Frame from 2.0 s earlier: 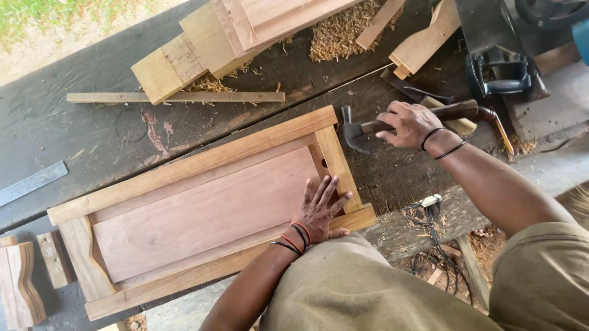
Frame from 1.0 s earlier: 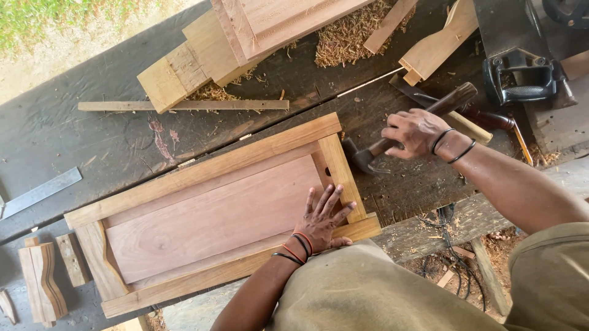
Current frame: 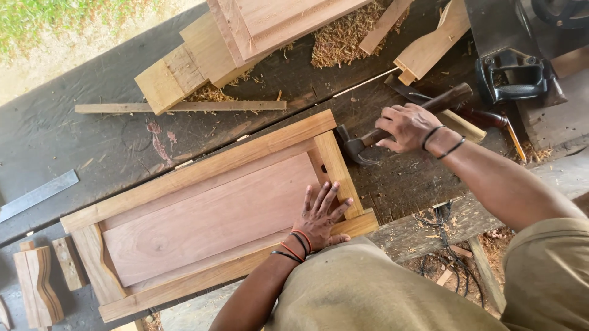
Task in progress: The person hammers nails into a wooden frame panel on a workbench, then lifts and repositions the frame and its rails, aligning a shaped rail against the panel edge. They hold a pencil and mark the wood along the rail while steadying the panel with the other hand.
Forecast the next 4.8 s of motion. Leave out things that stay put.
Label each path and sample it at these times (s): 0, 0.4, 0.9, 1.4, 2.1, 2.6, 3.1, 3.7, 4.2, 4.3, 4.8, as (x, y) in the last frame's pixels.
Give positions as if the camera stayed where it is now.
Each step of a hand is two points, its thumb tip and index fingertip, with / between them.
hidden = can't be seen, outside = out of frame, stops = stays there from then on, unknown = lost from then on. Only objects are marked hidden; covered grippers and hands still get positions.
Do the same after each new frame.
claw hammer: (400, 126) (397, 128) (399, 130) (393, 125) (364, 182) (333, 240) (306, 253) (289, 199) (184, 279) (166, 287) (94, 272)
wooden frame with pink panel: (217, 218) (217, 218) (218, 219) (217, 222) (248, 207) (232, 215) (203, 226) (146, 211) (121, 206) (118, 194) (146, 187)
long wooden rail: (200, 172) (198, 172) (199, 172) (195, 174) (223, 160) (204, 167) (174, 178) (109, 176) (93, 173) (89, 168) (134, 160)
left hand: (352, 241)/(352, 201) (351, 239)/(350, 199) (351, 239)/(350, 200) (349, 237)/(348, 200) (112, 259)/(87, 267) (90, 231)/(90, 248) (149, 206)/(136, 181) (81, 213)/(40, 202) (24, 236)/(36, 198) (39, 215)/(52, 179) (120, 180)/(118, 153)
right hand: (380, 145)/(381, 126) (377, 146)/(378, 128) (384, 150)/(383, 132) (373, 145)/(375, 124) (346, 186)/(360, 188) (321, 234)/(329, 244) (296, 245)/(300, 247) (279, 187)/(283, 188) (171, 282)/(172, 255) (146, 292)/(147, 263) (63, 258)/(67, 251)

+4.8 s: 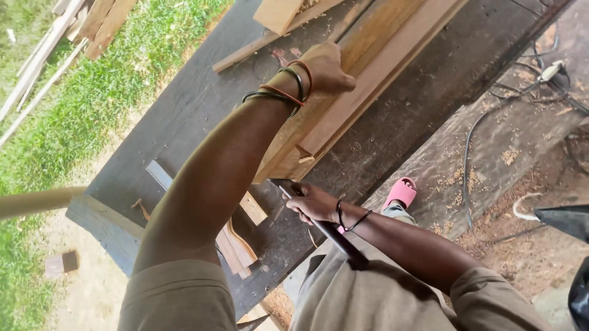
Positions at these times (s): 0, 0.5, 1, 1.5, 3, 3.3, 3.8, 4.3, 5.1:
claw hammer: (313, 216) (318, 212) (316, 214) (320, 214) (323, 216) (324, 218) (324, 217) (328, 218) (326, 222)
wooden frame with pink panel: (364, 87) (355, 82) (359, 81) (368, 83) (383, 78) (382, 78) (377, 74) (376, 83) (372, 91)
long wooden rail: (354, 60) (341, 60) (344, 59) (353, 58) (362, 50) (361, 51) (352, 57) (352, 74) (352, 78)
left hand: (346, 82)/(332, 70) (342, 77)/(331, 69) (345, 73)/(330, 60) (351, 70)/(333, 61) (356, 82)/(345, 66) (354, 84)/(337, 70) (307, 128)/(301, 108) (313, 137)/(308, 120) (314, 143)/(305, 125)
right hand: (288, 205)/(286, 202) (298, 211)/(288, 198) (298, 209)/(286, 191) (301, 211)/(295, 201) (308, 224)/(290, 207) (307, 218)/(296, 204) (304, 216)/(297, 206) (306, 217)/(292, 205) (304, 222)/(289, 207)

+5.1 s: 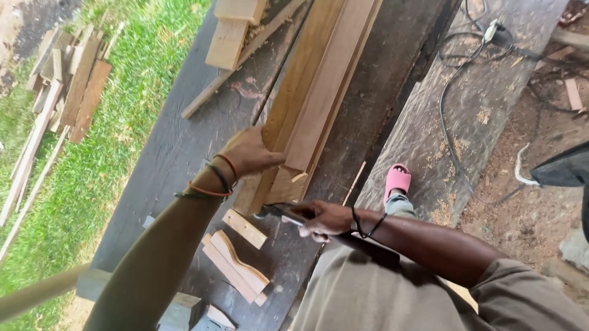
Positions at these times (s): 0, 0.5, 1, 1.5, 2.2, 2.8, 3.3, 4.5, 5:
claw hammer: (322, 230) (329, 230) (325, 236) (326, 245) (326, 244) (322, 246) (389, 227) outside outside
wooden frame with pink panel: (318, 92) (305, 88) (310, 97) (322, 96) (313, 97) (313, 100) (303, 92) hidden outside
long wooden rail: (294, 87) (285, 89) (293, 100) (307, 94) (296, 100) (298, 102) (282, 94) hidden outside
left hand: (280, 161)/(270, 146) (284, 166)/(259, 146) (299, 219)/(281, 203) (305, 196)/(299, 190) (305, 197)/(295, 191) (305, 196)/(298, 191) (297, 198)/(287, 191) unknown
right hand: (300, 238)/(283, 227) (303, 234)/(289, 225) (296, 237)/(281, 229) (300, 244)/(291, 237) (297, 243)/(285, 233) (292, 244)/(278, 229) (368, 235)/(358, 217) outside outside

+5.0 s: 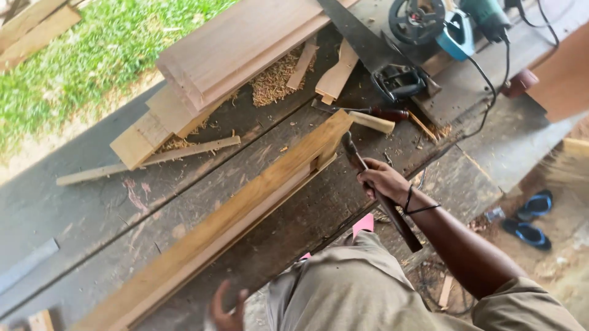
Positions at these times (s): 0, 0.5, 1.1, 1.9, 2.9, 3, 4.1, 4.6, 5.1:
claw hammer: (377, 188) (397, 168) (403, 161) (426, 154) (427, 149) (426, 149) (397, 123) (429, 151) (429, 151)
wooden frame with pink panel: (225, 234) (225, 234) (225, 234) (241, 260) (239, 261) (239, 260) (263, 234) (296, 244) (280, 257)
long wooden rail: (212, 225) (212, 225) (212, 225) (227, 253) (224, 254) (224, 253) (235, 242) (269, 233) (268, 263)
left hand: (241, 290)/(226, 280) (392, 139)/(373, 114) (398, 134)/(383, 112) (353, 152)/(348, 146) (345, 147)/(345, 142) (345, 147)/(345, 142) (367, 146)/(358, 128) (307, 301)/(293, 300) outside
right hand: (360, 178)/(353, 165) (381, 161)/(369, 155) (391, 151)/(378, 146) (406, 131)/(401, 141) (406, 129)/(392, 131) (405, 131)/(392, 133) (408, 134)/(398, 118) (428, 160)/(411, 145) (317, 269)/(279, 241)

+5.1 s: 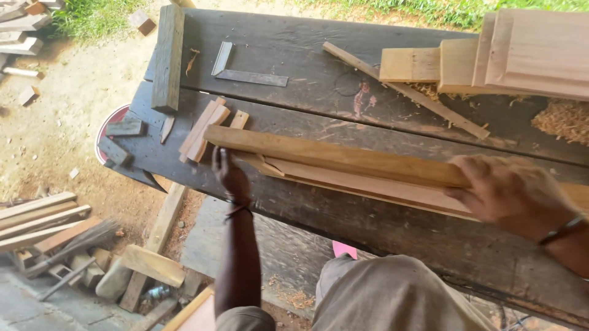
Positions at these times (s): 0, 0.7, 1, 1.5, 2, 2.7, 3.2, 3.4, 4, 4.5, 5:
wooden frame with pink panel: (387, 184) (415, 213) (406, 210) (409, 223) (438, 214) (409, 185) (406, 183) (416, 180) (364, 155) (368, 154) (374, 146)
long wooden rail: (396, 168) (440, 69) (487, 105) (480, 110) (454, 98) stops
left hand: (227, 153)/(222, 144) (216, 151)/(222, 146) (214, 151)/(224, 144) (240, 172)/(245, 155) (234, 151)/(248, 141) (246, 123)/(258, 124) (230, 95)/(246, 94) (332, 126)/(328, 109) (449, 188)/(457, 165) (465, 192)/(467, 168) (468, 190)/(463, 165)
right hand: (443, 201)/(452, 158) (547, 117)/(567, 89) (513, 141)/(531, 106) (473, 128)/(475, 104) (510, 142)/(505, 130) (444, 175)/(446, 171) (423, 171)/(436, 171) (424, 169)/(439, 164) (570, 324)/outside (561, 328)/(570, 330) (559, 288)/(586, 269)

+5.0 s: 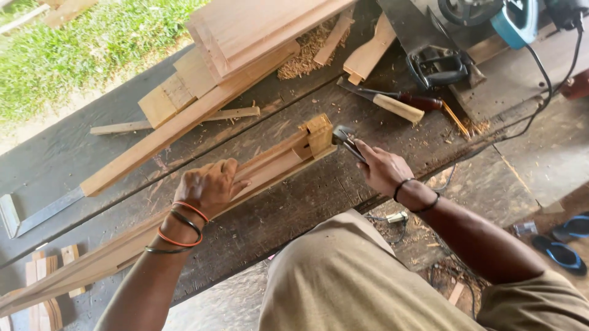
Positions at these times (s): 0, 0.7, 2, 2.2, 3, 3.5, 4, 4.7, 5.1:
claw hammer: (364, 156) (371, 140) (373, 124) (366, 116) (111, 290) outside outside outside outside
wooden frame with pink panel: (175, 216) (168, 219) (167, 226) (168, 227) (165, 232) (141, 289) (128, 307) (128, 316) (106, 322)
left hand: (248, 182)/(226, 172) (245, 181)/(227, 169) (243, 185)/(226, 175) (241, 186)/(224, 174) (134, 250)/(112, 259) (114, 306)/(98, 314) (112, 313)/(95, 307) (109, 316)/(88, 310) (89, 324)/outside
right hand: (360, 160)/(357, 135) (363, 149)/(364, 121) (374, 149)/(364, 111) (371, 148)/(363, 112) unknown

